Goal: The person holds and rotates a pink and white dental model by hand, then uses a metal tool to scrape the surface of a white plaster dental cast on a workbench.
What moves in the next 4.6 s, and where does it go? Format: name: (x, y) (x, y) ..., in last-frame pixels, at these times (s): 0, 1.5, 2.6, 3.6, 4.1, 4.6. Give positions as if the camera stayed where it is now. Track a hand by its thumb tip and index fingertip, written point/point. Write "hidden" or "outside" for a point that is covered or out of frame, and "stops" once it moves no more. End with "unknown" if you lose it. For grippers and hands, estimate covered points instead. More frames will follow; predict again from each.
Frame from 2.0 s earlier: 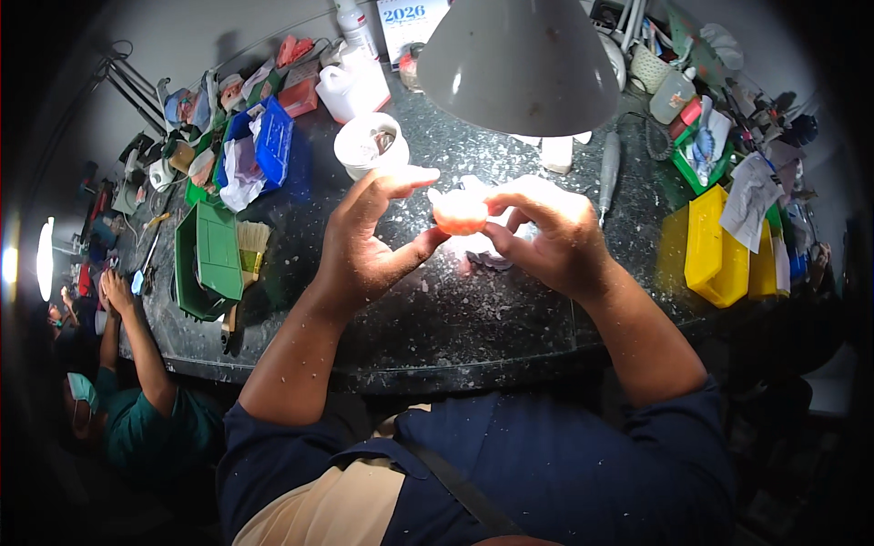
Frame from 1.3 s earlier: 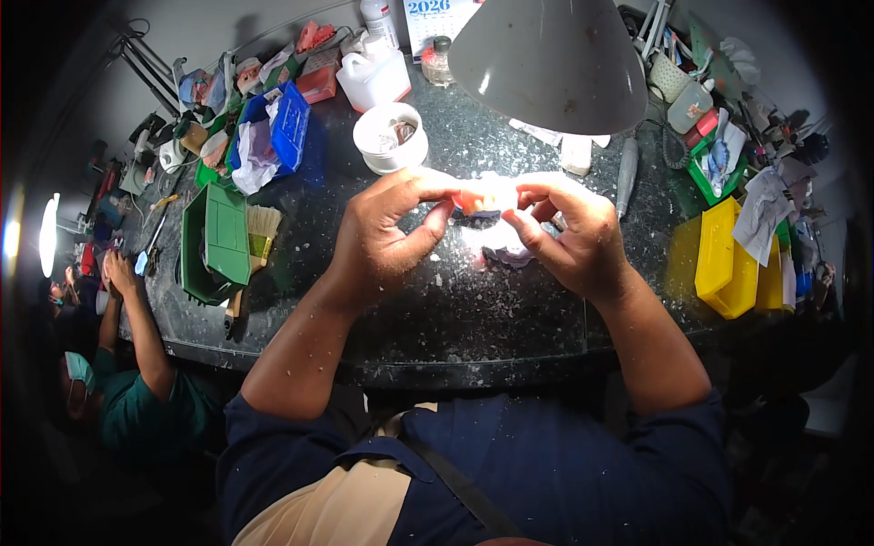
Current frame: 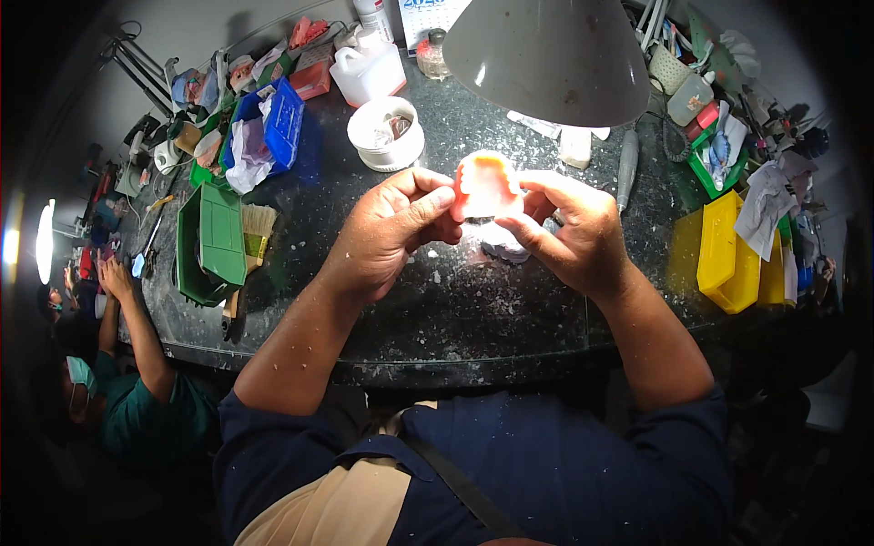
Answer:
pink denture with white teeth: (486, 187) (506, 196) (376, 135) (278, 92) (466, 177) (497, 209)
left hand: (440, 185)/(452, 188) (496, 221)/(478, 174) (357, 138)/(362, 113) (267, 119)/(257, 110) (424, 173)/(429, 162) (447, 195)/(460, 197)
right hand: (500, 218)/(512, 179) (526, 222)/(534, 192) (496, 257)/(504, 237) (497, 259)/(503, 240) (489, 246)/(506, 155) (488, 248)/(498, 170)

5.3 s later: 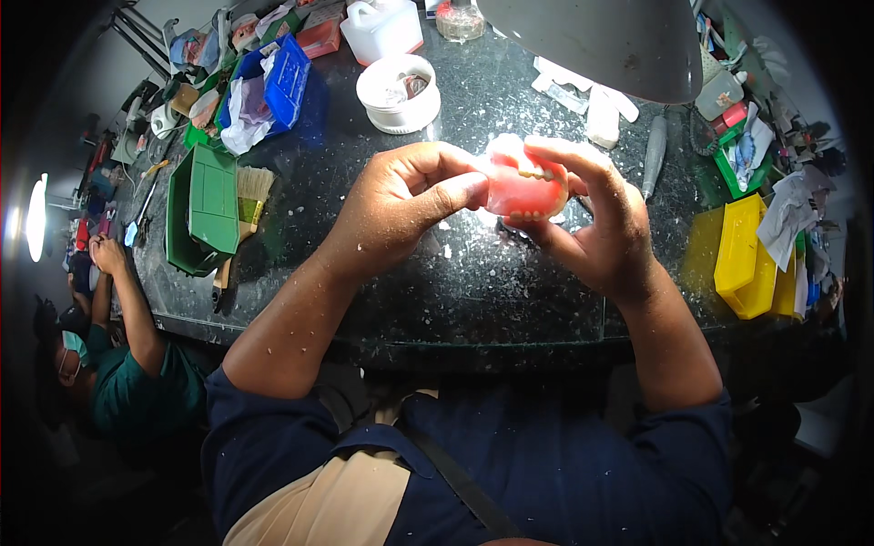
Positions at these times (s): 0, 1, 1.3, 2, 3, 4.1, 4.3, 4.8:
pink denture with white teeth: (524, 183) (497, 171) (495, 167) (492, 171) (495, 166) (500, 175) (504, 176) (506, 179)
left hand: (476, 181)/(485, 180) (472, 174)/(470, 160) (463, 163)/(466, 163) (466, 157)/(464, 136) (449, 142)/(466, 129) (452, 142)/(472, 129) (454, 145)/(474, 127) (461, 158)/(478, 134)
right hand: (511, 219)/(528, 139) (519, 202)/(535, 143) (526, 193)/(533, 150) (527, 195)/(535, 165) (523, 202)/(538, 146) (515, 216)/(526, 141) (520, 214)/(529, 141) (527, 210)/(536, 139)

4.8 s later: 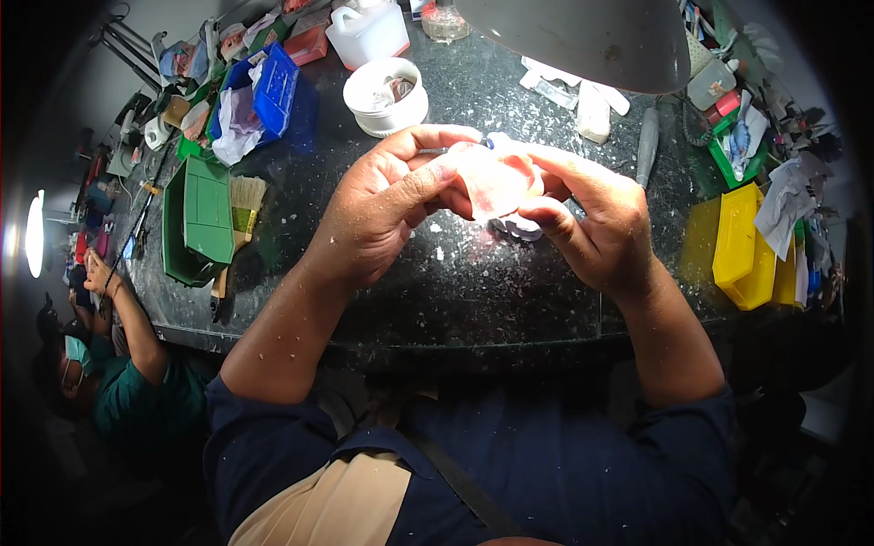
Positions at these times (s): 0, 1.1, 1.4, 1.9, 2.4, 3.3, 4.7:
left hand: (447, 160)/(465, 135) (469, 199)/(463, 128) (466, 203)/(463, 128) (461, 182)/(458, 126) (463, 193)/(460, 130) (471, 205)/(473, 135) (484, 212)/(480, 137)
right hand: (516, 210)/(523, 137) (516, 211)/(510, 130) (517, 202)/(512, 128) (513, 212)/(513, 125) (502, 228)/(507, 129) (509, 232)/(511, 126) (525, 209)/(502, 134)

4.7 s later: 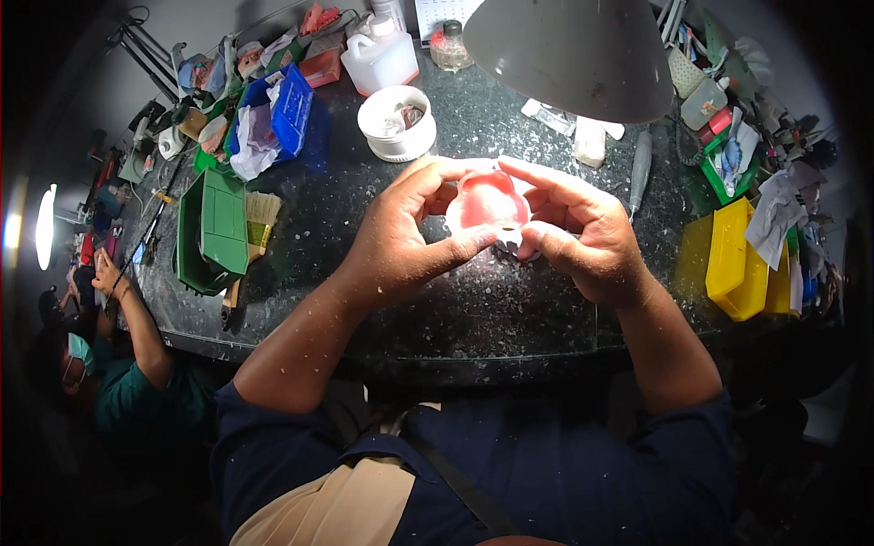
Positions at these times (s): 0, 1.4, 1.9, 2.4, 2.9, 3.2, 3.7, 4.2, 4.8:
pink denture with white teeth: (488, 205) (160, 175) (118, 242) (125, 271) (163, 256) hidden hidden hidden hidden
blue dental cast: hidden (484, 211) (484, 211) (484, 211) (484, 205) (493, 207) (598, 252) (793, 289) hidden
white plaster dental cast: (511, 246) (511, 246) (511, 246) (511, 246) (511, 246) (511, 246) (511, 246) (511, 246) (497, 272)
left hand: (487, 234)/(484, 165) (136, 182)/(157, 151) (104, 248)/(116, 222) (116, 272)/(118, 261) (167, 255)/(160, 255) (172, 271)/(164, 269) (150, 265)/(131, 263) (492, 249)/(512, 213) (482, 274)/(493, 251)
right hand: (524, 231)/(504, 162) (516, 205)/(517, 192) (547, 162)/(544, 158) (525, 189)/(523, 144) (511, 190)/(496, 155) (514, 193)/(506, 161) (598, 232)/(595, 173) (767, 264)/(791, 227) (734, 272)/(735, 248)

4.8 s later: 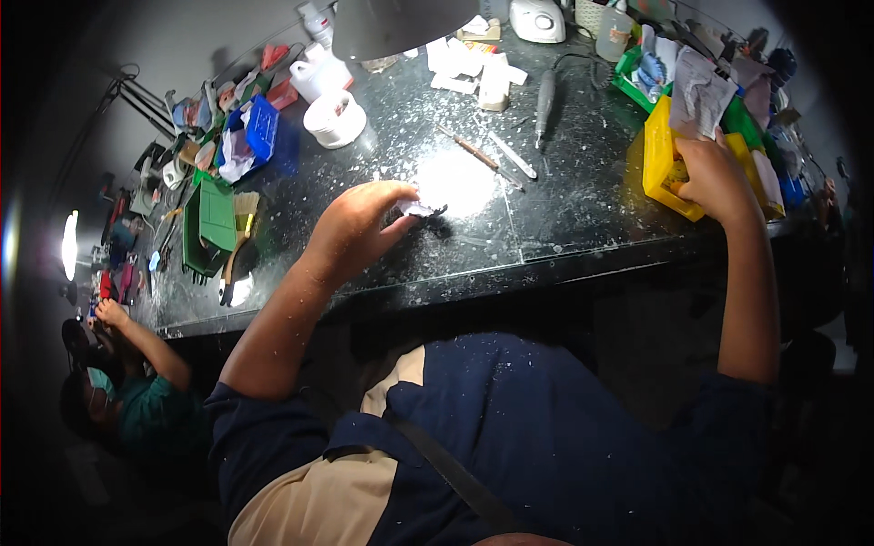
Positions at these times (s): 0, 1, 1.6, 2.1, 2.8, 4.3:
white plaster dental cast: (418, 209) (417, 195) (397, 138) (380, 148) (382, 140) (364, 150)
metal scraping tool: (513, 156) (513, 156) (513, 156) (513, 156) (447, 96) (450, 162)
left hand: (411, 216)/(413, 193) (412, 207)/(413, 169) (382, 129)/(398, 112) (373, 136)/(390, 119) (396, 176)/(387, 117) (347, 170)/(394, 134)
right hand: (688, 179)/(681, 155) (688, 135)/(687, 123) (682, 180)/(692, 176) (531, 129)/(541, 120) (457, 104)/(454, 92) (421, 169)/(411, 149)

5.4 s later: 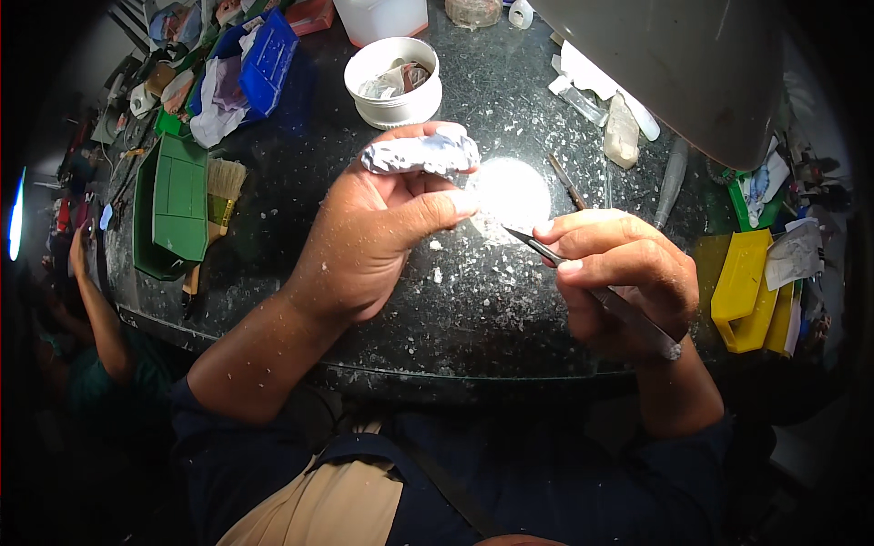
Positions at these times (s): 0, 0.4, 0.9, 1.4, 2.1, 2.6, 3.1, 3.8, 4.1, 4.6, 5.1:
white plaster dental cast: (421, 154) (461, 189) (483, 226) (483, 226) (482, 229) (481, 229) (481, 229) (479, 237) stops
metal scraping tool: (593, 288) (612, 281) (596, 299) (602, 292) (583, 299) (583, 301) (584, 304) (587, 314) stops
left hand: (463, 201)/(454, 128) (487, 227)/(483, 162) (503, 262)/(505, 204) (503, 265)/(504, 207) (495, 264)/(504, 208) (497, 268)/(502, 207) (497, 271)/(502, 207) (493, 277)/(499, 209) (491, 278)/(501, 211) (488, 280)/(500, 211) (496, 281)/(501, 213)
right hand: (552, 265)/(560, 265) (566, 267)/(586, 254) (555, 275)/(562, 266) (560, 271)/(572, 262) (546, 278)/(556, 268) (546, 280)/(555, 268) (547, 281)/(555, 271) (549, 292)/(560, 277) stops

